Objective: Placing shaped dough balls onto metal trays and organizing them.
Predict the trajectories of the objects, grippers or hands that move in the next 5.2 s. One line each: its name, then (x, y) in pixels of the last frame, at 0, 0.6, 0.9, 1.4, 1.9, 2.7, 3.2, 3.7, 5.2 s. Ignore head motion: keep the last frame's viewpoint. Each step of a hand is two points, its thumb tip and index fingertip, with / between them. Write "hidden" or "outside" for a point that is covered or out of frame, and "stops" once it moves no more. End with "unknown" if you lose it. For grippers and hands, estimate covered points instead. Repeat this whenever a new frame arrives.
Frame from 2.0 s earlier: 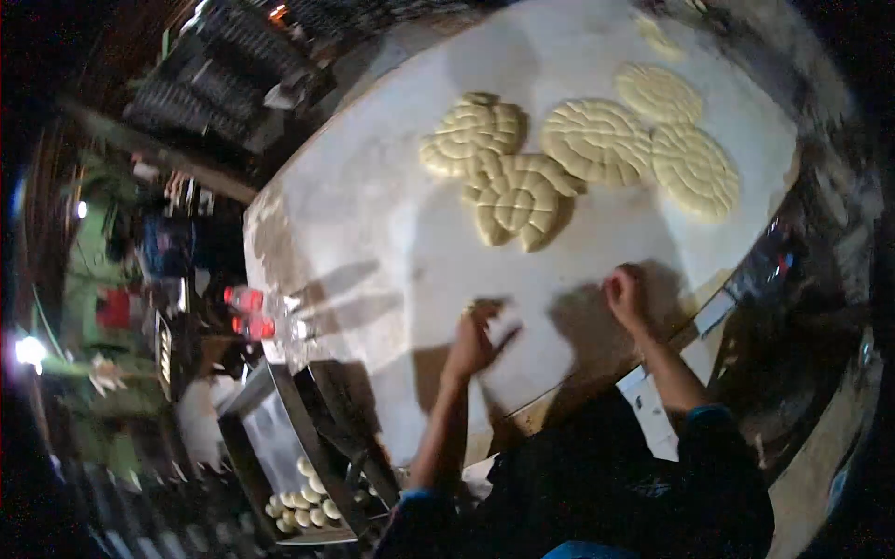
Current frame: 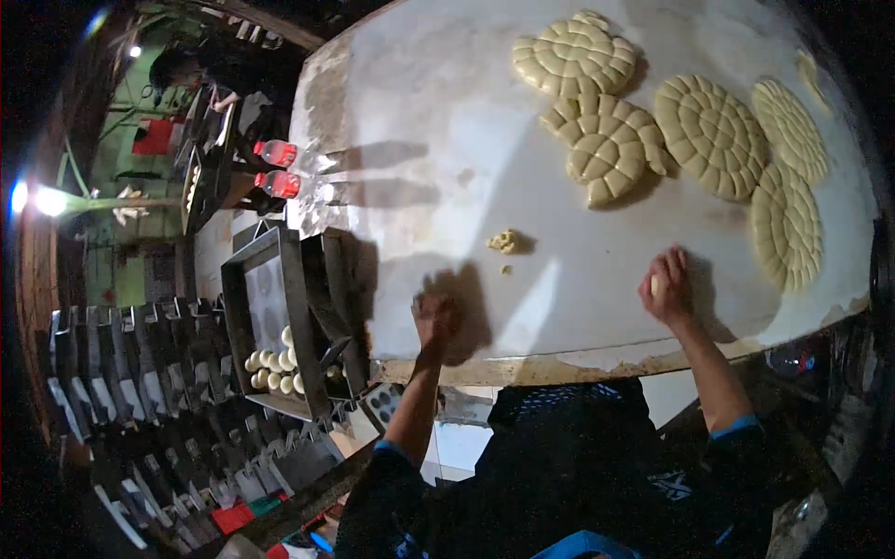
pale dough ball: (436, 310) (457, 255) (496, 307) (461, 325) (533, 344) (441, 317) (440, 295) (425, 377) hidden
pale dough ball: (657, 285) (656, 217) (665, 273) (485, 319) (618, 288) (663, 295) (664, 260) (673, 285) hidden
left hand: (465, 302)/(459, 289) (467, 253)/(466, 247) (503, 303)/(505, 292) (476, 324)/(478, 304) (541, 340)/(542, 338) (462, 313)/(453, 301) (452, 289)/(450, 281) (411, 379)/(425, 355) (554, 121)/(547, 117)
right hand: (648, 280)/(652, 271) (651, 209)/(655, 208) (654, 261)/(657, 258) (486, 299)/(496, 305) (607, 277)/(619, 279) (654, 289)/(658, 284) (660, 248)/(663, 247) (673, 265)/(672, 270) (662, 303)/(665, 296)

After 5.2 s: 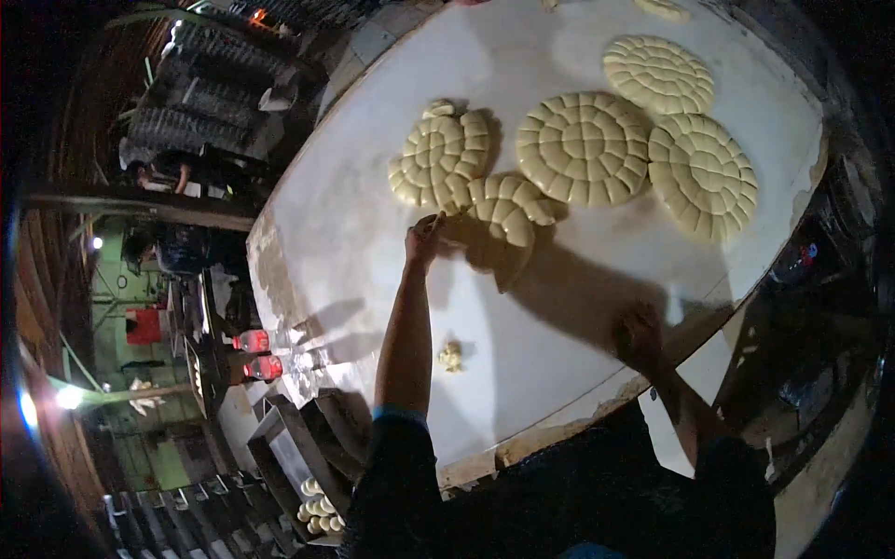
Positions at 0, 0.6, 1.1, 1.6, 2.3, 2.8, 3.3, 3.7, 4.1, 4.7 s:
pale dough ball: (436, 219) (400, 322) (467, 417) (432, 399) (484, 395) (469, 382) (288, 489) stops
pale dough ball: hidden (418, 310) (496, 410) (601, 334) (572, 347) (574, 289) (329, 421) (295, 484) stops
left hand: (455, 222)/(450, 219) (409, 302)/(413, 304) (474, 406)/(463, 398) (461, 388)/(443, 381) (492, 388)/(487, 379) (489, 382)/(480, 366) (304, 486)/(290, 476) (291, 505)/(269, 500) (489, 309)/(476, 298) (511, 271)/(497, 273)
right hand: (617, 330)/(617, 322) (614, 307)/(618, 306) (495, 402)/(497, 389) (584, 322)/(595, 310) (567, 335)/(564, 329) (571, 282)/(573, 275) (334, 420)/(331, 408) (302, 469)/(296, 464) (594, 307)/(595, 305) (608, 281)/(614, 282)

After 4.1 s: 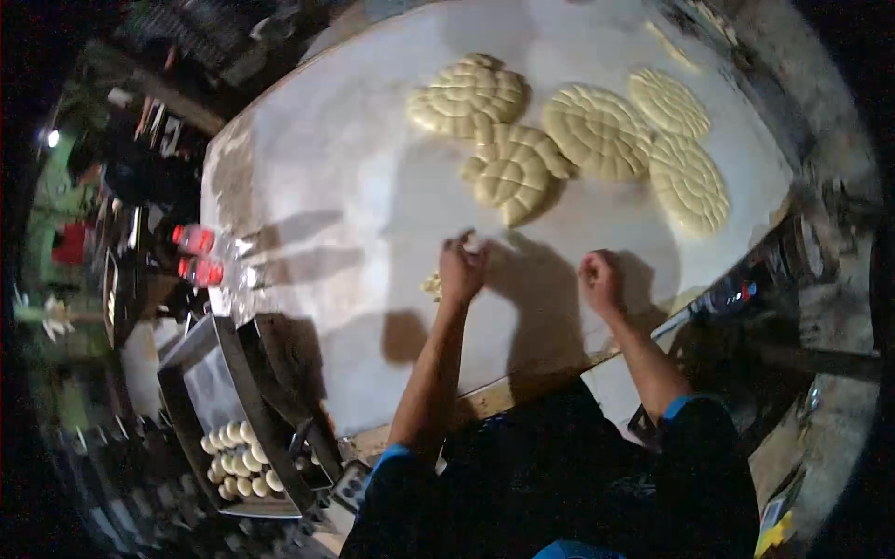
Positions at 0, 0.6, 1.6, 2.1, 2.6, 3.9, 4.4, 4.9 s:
pale dough ball: hidden (488, 224) (385, 354) (385, 362) (375, 344) (199, 442) stops
pale dough ball: hidden hidden (589, 304) (569, 276) (573, 237) (242, 399) stops
pale dough ball: hidden hidden hidden hidden hidden hidden (488, 184) (485, 300)
pale dough ball: hidden hidden hidden hidden hidden hidden (503, 193) (509, 298)
left hand: (487, 243)/(471, 232) (505, 218)/(483, 221) (428, 345)/(412, 333) (411, 348)/(410, 341) (394, 336)/(384, 328) (339, 464)/(322, 458) (506, 176)/(482, 183) (483, 288)/(484, 291)
right hand: (582, 265)/(584, 264) (597, 245)/(601, 248) (586, 284)/(596, 281) (566, 272)/(568, 265) (562, 233)/(564, 228) (369, 306)/(375, 302) (595, 256)/(602, 259) (552, 256)/(555, 265)

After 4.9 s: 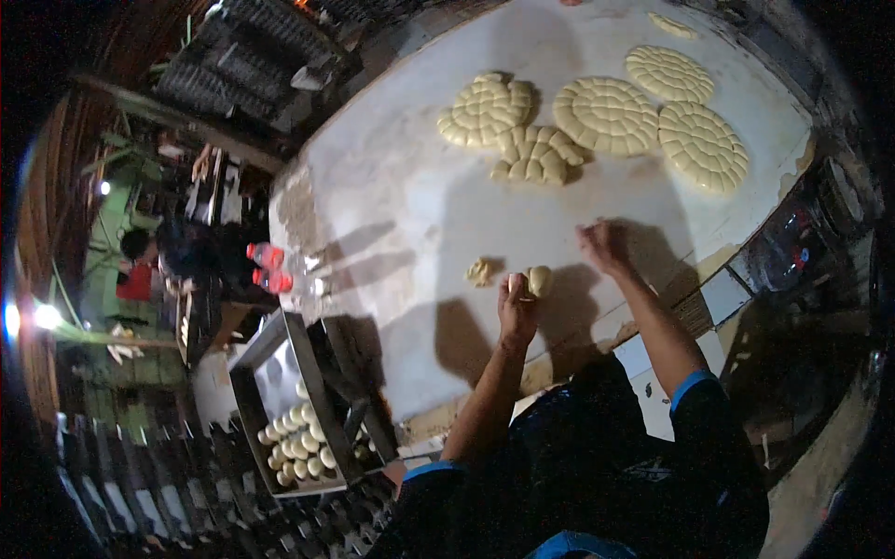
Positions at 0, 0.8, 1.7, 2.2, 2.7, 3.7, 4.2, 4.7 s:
pale dough ball: (516, 285) (435, 321) (456, 355) (472, 341) (458, 362) (493, 339) (496, 341) (274, 412)
pale dough ball: (538, 281) (592, 257) (599, 248) (583, 249) (486, 345) (588, 294) (586, 259) (315, 365)
left hand: (512, 274)/(515, 277) (447, 315)/(449, 301) (462, 352)/(455, 341) (476, 326)/(470, 319) (472, 361)/(467, 343) (497, 335)/(493, 329) (502, 346)/(496, 325) (285, 405)/(276, 394)
right hand: (574, 236)/(580, 245) (570, 253)/(583, 235) (581, 250)/(581, 243) (563, 254)/(567, 253) (470, 337)/(483, 335) (577, 289)/(576, 283) (574, 257)/(576, 253) (314, 370)/(303, 356)

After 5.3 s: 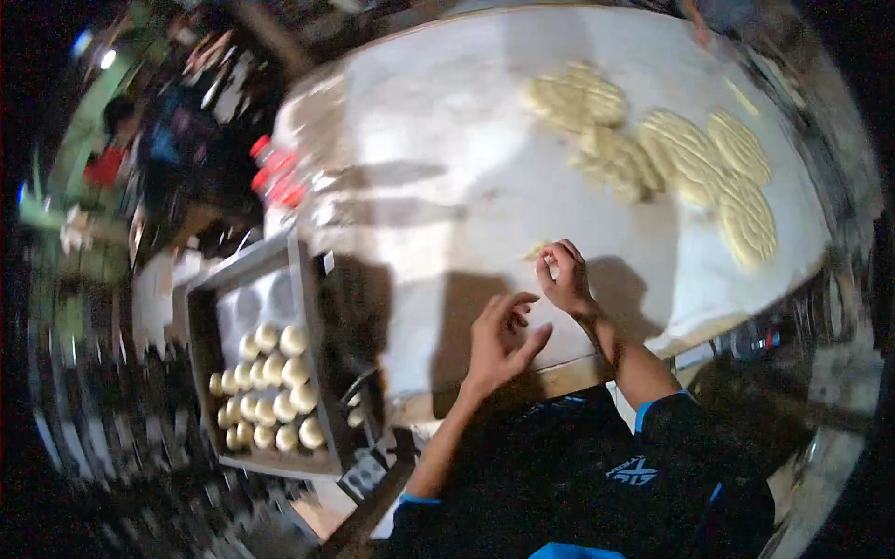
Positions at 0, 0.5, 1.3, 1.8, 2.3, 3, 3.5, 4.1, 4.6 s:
pale dough ball: hidden (581, 172) (546, 314) (479, 313) (471, 306) (505, 292) (486, 332) (533, 288) (450, 314)
pale dough ball: hidden (620, 181) (586, 299) (676, 303) (662, 265) (642, 253) (507, 312) (638, 293) (660, 268)
left hand: (541, 335)/(528, 305) (595, 149)/(569, 167) (543, 319)/(530, 317) (501, 308)/(488, 293) (479, 297)/(473, 288) (522, 286)/(519, 277) (507, 323)/(507, 311) (553, 278)/(540, 264) (468, 307)/(462, 301)
right hand: (546, 260)/(550, 256) (672, 267)/(675, 267) (581, 299)/(597, 289) (660, 291)/(672, 284) (646, 259)/(650, 253) (635, 251)/(640, 247) (505, 306)/(510, 306) (622, 277)/(633, 280) (647, 264)/(652, 258)

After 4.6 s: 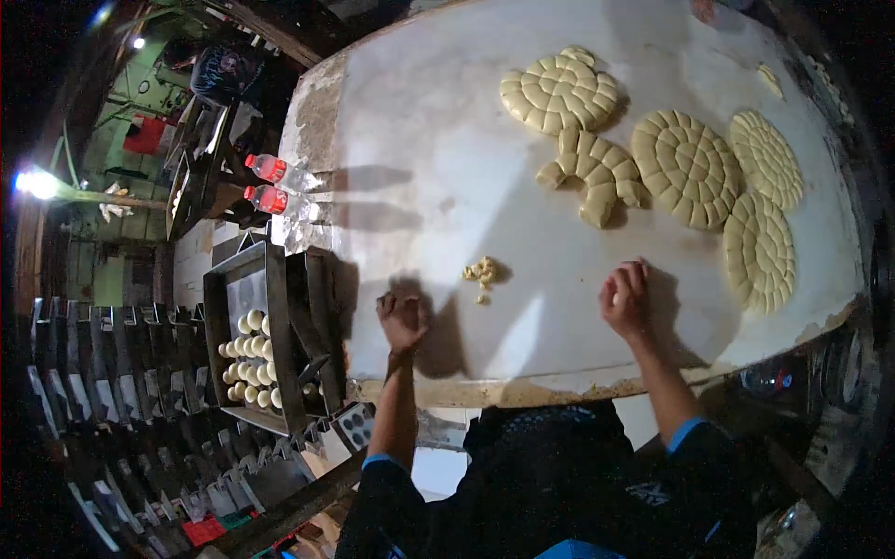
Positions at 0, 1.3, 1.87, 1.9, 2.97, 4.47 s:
pale dough ball: (406, 313) (235, 328) (219, 339) stops
pale dough ball: (618, 298) (254, 303) (230, 336) stops
pale dough ball: hidden hidden hidden hidden (514, 315) (463, 344)
pale dough ball: hidden hidden hidden hidden (534, 306) (586, 329)
left hand: (425, 308)/(420, 302) (237, 327)/(230, 317) (333, 417)/(314, 396) (391, 389)/(377, 364) (519, 307)/(512, 281) (460, 339)/(458, 325)
right hand: (608, 288)/(614, 283) (252, 310)/(243, 294) (389, 256)/(387, 249) (443, 253)/(442, 246) (568, 296)/(574, 295) (578, 316)/(581, 311)

